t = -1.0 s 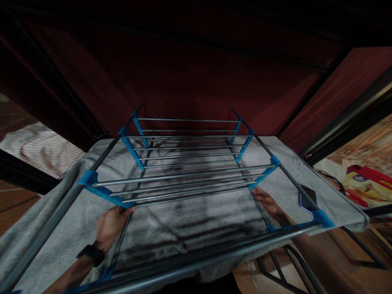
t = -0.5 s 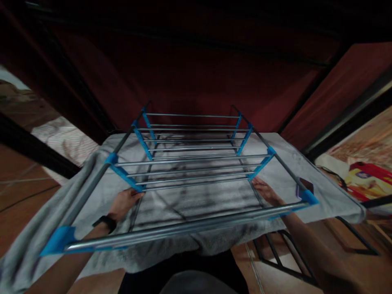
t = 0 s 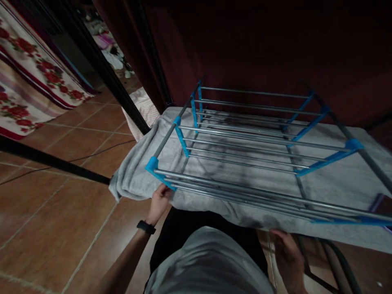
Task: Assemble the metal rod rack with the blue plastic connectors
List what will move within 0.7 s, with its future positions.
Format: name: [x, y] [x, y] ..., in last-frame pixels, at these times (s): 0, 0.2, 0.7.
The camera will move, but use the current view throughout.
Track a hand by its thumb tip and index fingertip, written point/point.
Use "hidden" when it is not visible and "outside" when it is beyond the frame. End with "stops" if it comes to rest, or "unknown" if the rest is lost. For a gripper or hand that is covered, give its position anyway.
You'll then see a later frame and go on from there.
left hand: [169, 192]/[171, 188] [176, 193]/[176, 190] [177, 192]/[178, 188]
right hand: [274, 230]/[272, 210] [241, 215]/[239, 199] [216, 199]/[212, 195]

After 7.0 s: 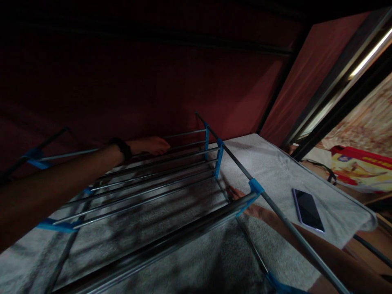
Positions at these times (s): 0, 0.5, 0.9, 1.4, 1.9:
metal rod rack with blue connectors: [156, 200] [149, 208] [142, 217] [145, 220] [127, 223]
left hand: [174, 145]/[171, 150] [158, 171]/[162, 164] [158, 173]/[154, 176] [156, 179]/[156, 177] [155, 176]/[154, 178]

